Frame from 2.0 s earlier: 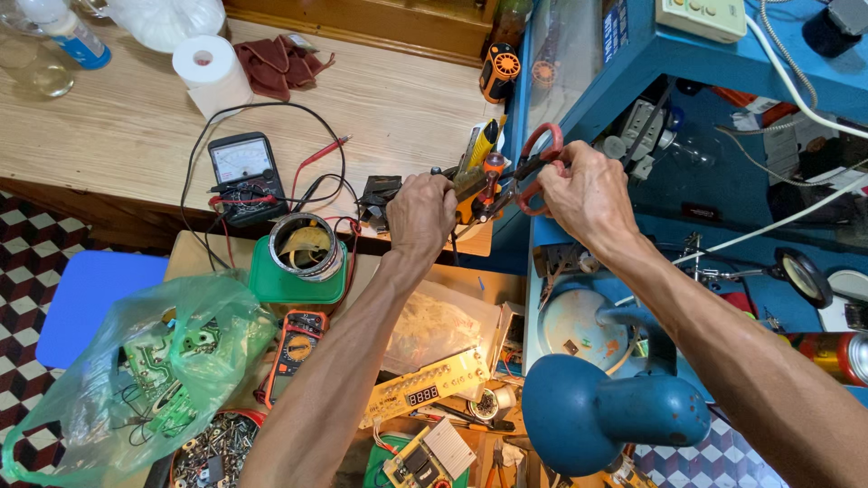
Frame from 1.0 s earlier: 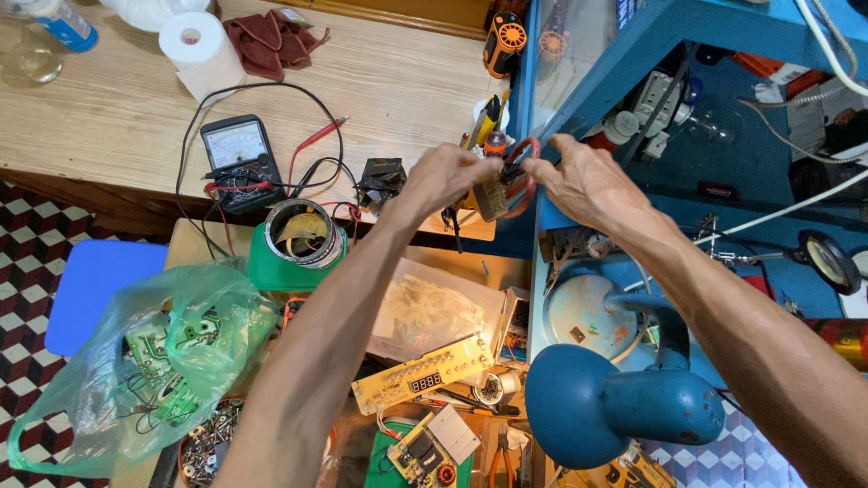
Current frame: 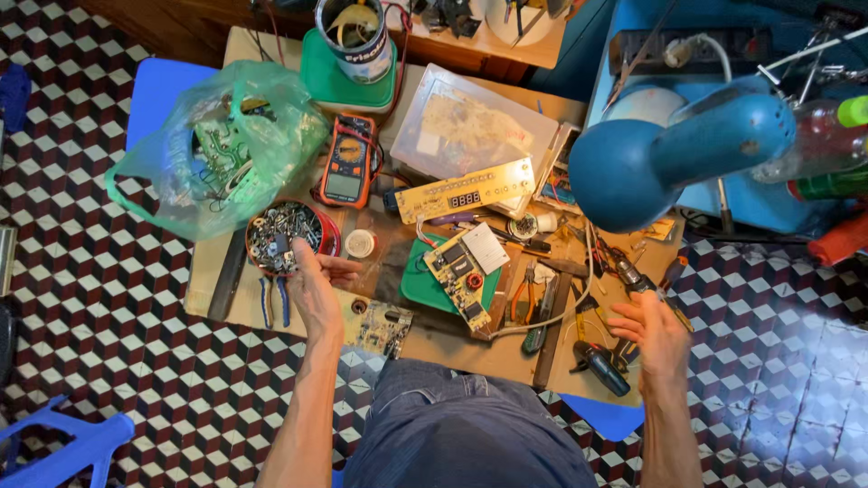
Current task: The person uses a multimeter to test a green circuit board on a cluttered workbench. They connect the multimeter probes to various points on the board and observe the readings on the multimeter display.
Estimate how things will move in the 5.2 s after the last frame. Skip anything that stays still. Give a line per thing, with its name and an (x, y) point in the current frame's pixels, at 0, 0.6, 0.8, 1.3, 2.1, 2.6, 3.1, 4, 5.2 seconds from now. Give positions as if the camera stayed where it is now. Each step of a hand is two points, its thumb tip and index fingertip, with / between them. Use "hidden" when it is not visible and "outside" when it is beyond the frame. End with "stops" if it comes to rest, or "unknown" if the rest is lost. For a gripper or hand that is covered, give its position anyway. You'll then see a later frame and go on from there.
steel ruler: hidden hidden hidden (516, 240) (538, 265) (549, 301) outside outside outside
orange-handled knife: (515, 240) (515, 240) (515, 240) (515, 240) (515, 240) (515, 240) (515, 240) (503, 201) (495, 212)
left hand: (293, 246)/(346, 266) (355, 360)/(393, 377) (356, 375)/(393, 385) (376, 369)/(407, 379) (464, 365)/(463, 363) (532, 309)/(527, 303) outside outside outside
right hand: (650, 296)/(632, 296) (530, 260)/(527, 245) (525, 252)/(529, 234) (550, 257)/(549, 238) (581, 291)/(573, 298) (610, 312)/(607, 322) (536, 242)/(552, 219) (525, 235)/(534, 241) (505, 246)/(510, 235)

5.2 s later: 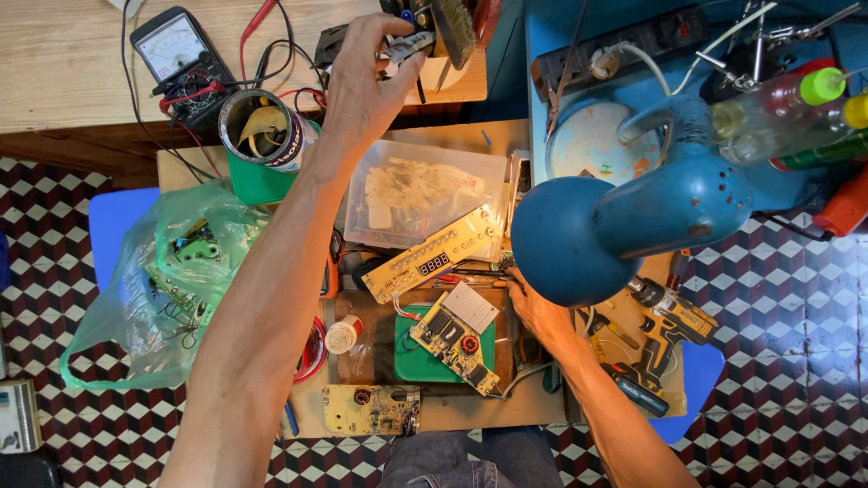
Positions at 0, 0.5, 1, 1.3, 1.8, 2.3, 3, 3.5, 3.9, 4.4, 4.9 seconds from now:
orange-handled knife: (491, 278) (501, 284) (520, 277) (561, 289) (552, 339) (554, 344) (519, 324) (524, 300) (509, 268) (498, 243) (495, 241)
left hand: (412, 55)/(404, 32) (397, 45)/(396, 28) (399, 51)/(391, 31) (270, 292)/(245, 261) (404, 420)/(414, 417) (393, 392)/(371, 363) (405, 414)/(381, 367) (402, 405)/(380, 358) (404, 402)/(384, 356) (406, 399)/(385, 353) (410, 398)/(389, 352)
right hand: (512, 287)/(512, 273) (531, 291)/(531, 282) (556, 282)/(547, 268) (585, 312)/(578, 314) (575, 382)/(561, 376) (567, 395)/(551, 387) (546, 367)/(532, 377) (545, 353)/(531, 345) (540, 315)/(525, 314) (533, 274)/(523, 283) (532, 275)/(522, 282)

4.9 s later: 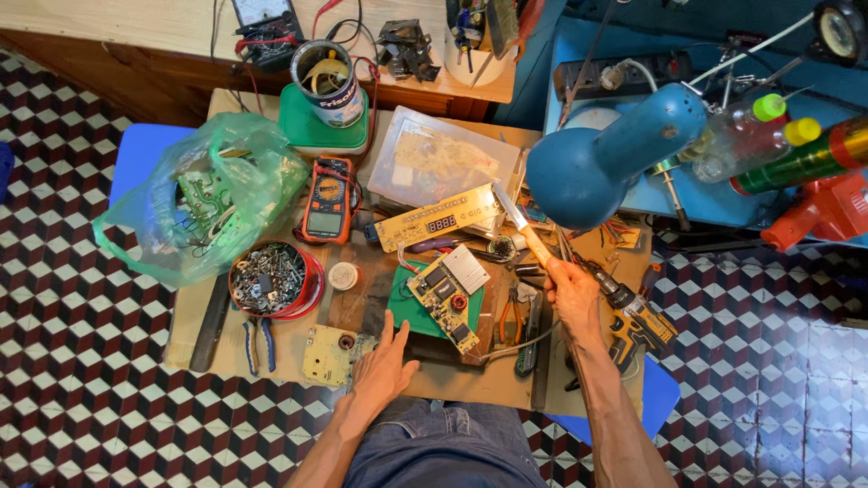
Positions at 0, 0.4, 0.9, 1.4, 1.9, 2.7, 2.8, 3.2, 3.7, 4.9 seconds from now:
orange-handled knife: (525, 229) (530, 228) (540, 239) (534, 247) (552, 307) (571, 342) hidden hidden hidden hidden
orange digital multimeter: (328, 199) (328, 199) (328, 199) (328, 199) (328, 199) (337, 204) (335, 205) (369, 211) (312, 187) (142, 222)
red and black test leads: (355, 194) (355, 194) (355, 194) (355, 194) (355, 194) (355, 194) (355, 194) (355, 194) (299, 165) outside
left hand: (417, 366)/(405, 320) (418, 368)/(405, 322) (419, 367)/(407, 321) (420, 367)/(408, 320) (421, 368)/(408, 320) (324, 231)/(311, 227) (325, 224)/(307, 217) (361, 227)/(355, 215) (274, 209)/(267, 202) (9, 285)/(43, 258)
right hand: (553, 262)/(541, 270) (557, 261)/(547, 270) (566, 275)/(554, 280) (560, 285)/(550, 287) (573, 343)/(562, 343) (571, 342)/(579, 337) (572, 346)/(580, 343) (538, 353)/(544, 351) (484, 334)/(490, 321) outside

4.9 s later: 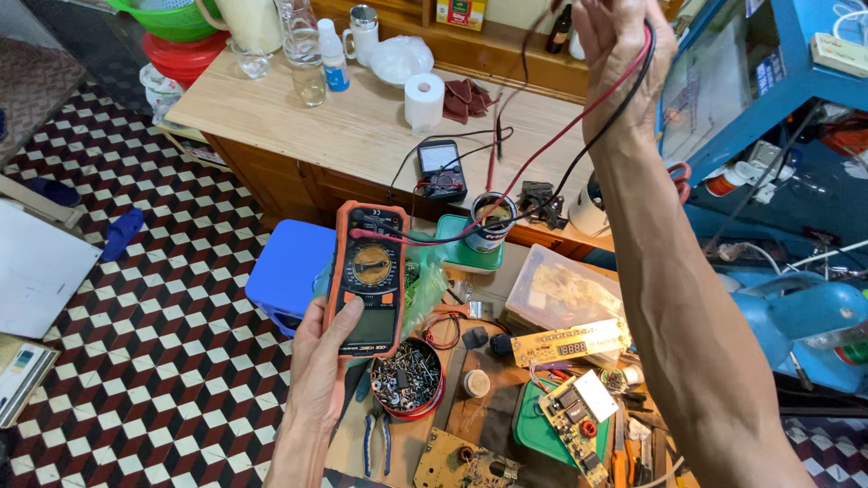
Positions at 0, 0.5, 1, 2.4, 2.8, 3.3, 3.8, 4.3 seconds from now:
orange digital multimeter: (369, 279) (410, 276) outside (503, 487) (519, 485) (508, 479) (498, 481) outside
red and black test leads: (576, 136) (856, 260) outside outside outside outside outside outside
round red tin of screws: (406, 377) (406, 377) (406, 377) (406, 377) (417, 338) (400, 373) (384, 469) (383, 441)
left hand: (355, 305)/(354, 290) (385, 333)/(378, 281) (567, 472)/(536, 387) (394, 363)/(391, 357) (397, 361)/(399, 354) (378, 407)/(381, 398) outside/(362, 487) (359, 466)/(366, 457)

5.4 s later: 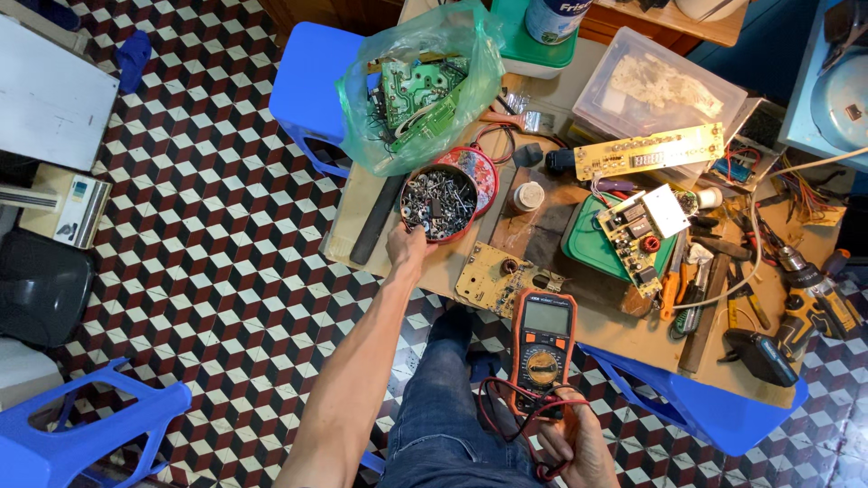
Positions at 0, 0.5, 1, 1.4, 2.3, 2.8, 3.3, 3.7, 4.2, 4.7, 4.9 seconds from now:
orange digital multimeter: (542, 354) (519, 314) (509, 260) (475, 177) (473, 174) (462, 185) (457, 171) (461, 173) stops
red and black test leads: (519, 413) (503, 372) (489, 320) (473, 239) (485, 293) (424, 263) (399, 218) (406, 230) (406, 235) (417, 238) (421, 240)
round red tin of screws: (439, 201) (453, 189) (444, 188) stops
left hand: (420, 230)/(419, 221) (434, 218)/(433, 209) (436, 226)/(433, 222) (463, 190)/(469, 189) (461, 195)/(454, 197) (410, 306)/(435, 331) (429, 219)/(435, 227) (438, 239)/(442, 243) (441, 248)/(443, 249) (464, 243)/(466, 256) (472, 239)/(477, 257)
right hand: (575, 394)/(558, 395) (543, 349)/(533, 364) (528, 292)/(519, 306) (493, 214)/(482, 211) (506, 313)/(495, 328) (467, 242)/(457, 265) (470, 196)/(472, 184) (469, 195)/(484, 201) (472, 189)/(485, 197) (470, 201)/(476, 191) (471, 204)/(474, 196)

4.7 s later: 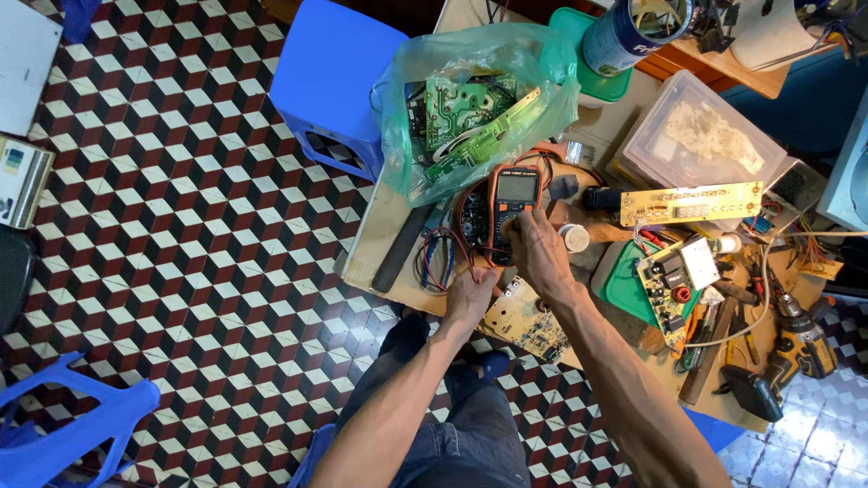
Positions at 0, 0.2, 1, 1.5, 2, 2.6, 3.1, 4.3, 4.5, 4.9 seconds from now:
red and black test leads: (441, 259) (442, 259) (444, 257) (444, 258) (444, 257) (450, 253) (450, 252) (459, 315) (430, 380) (471, 446)
left hand: (494, 271)/(491, 281) (500, 265)/(502, 282) (491, 267)/(490, 270) (491, 266)/(485, 260) (491, 265)/(482, 260) (489, 265)/(490, 265) (488, 265)/(490, 271) (450, 309)/(476, 317) (398, 320)/(421, 325) (408, 319)/(427, 329)
right hand: (511, 234)/(518, 222) (511, 236)/(514, 227) (516, 235)/(517, 224) (513, 238)/(514, 227) (514, 236)/(519, 227) (514, 227)/(522, 240) (521, 228)/(518, 241) (481, 337)/(461, 347) (509, 392)/(503, 389) (664, 481)/(653, 480)

